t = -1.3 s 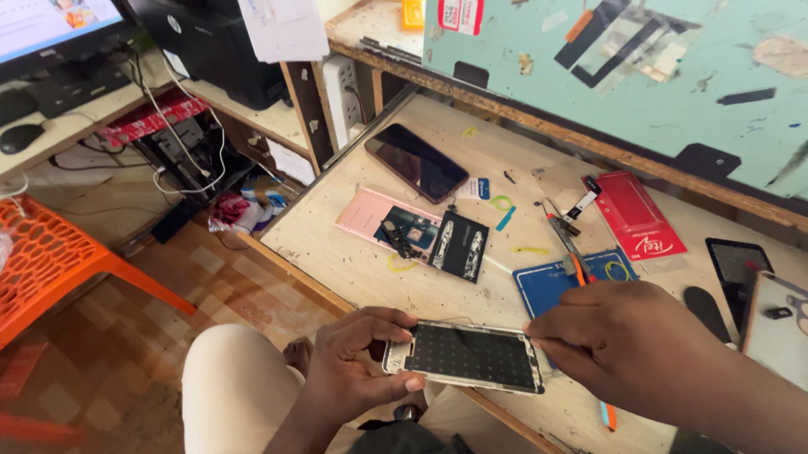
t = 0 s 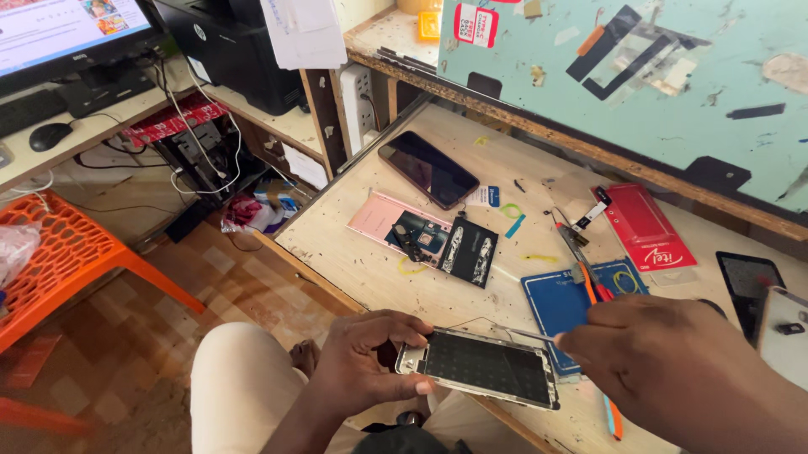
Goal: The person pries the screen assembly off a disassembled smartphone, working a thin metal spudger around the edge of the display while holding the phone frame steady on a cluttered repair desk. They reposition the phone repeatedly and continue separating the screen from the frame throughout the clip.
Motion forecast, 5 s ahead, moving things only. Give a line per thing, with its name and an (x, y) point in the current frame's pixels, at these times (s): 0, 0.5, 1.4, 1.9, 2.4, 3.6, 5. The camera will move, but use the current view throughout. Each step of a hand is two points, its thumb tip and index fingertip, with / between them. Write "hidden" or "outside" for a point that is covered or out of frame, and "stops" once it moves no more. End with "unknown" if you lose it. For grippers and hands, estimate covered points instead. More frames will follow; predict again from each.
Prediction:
thin metal spudger: (543, 337) (541, 346) (511, 330) (546, 339) (528, 344) (515, 344) (497, 324)
left hand: (429, 387)/(418, 347) (431, 393)/(419, 353) (428, 395)/(417, 354) (435, 403)/(423, 353) (437, 401)/(424, 349) (444, 414)/(433, 357) (447, 403)/(430, 350)
right hand: (593, 367)/(585, 359) (589, 373)/(583, 362) (538, 348)/(533, 336) (568, 359)/(558, 343) (534, 359)/(522, 341) (555, 372)/(538, 352) (533, 332)/(516, 319)

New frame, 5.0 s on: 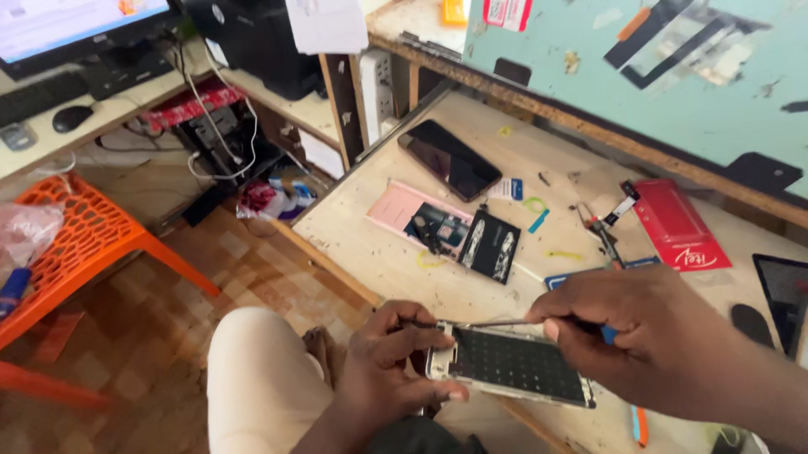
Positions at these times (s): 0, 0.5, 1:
right hand: (555, 331)/(538, 317) (557, 321)/(540, 312) (537, 335)/(528, 324)

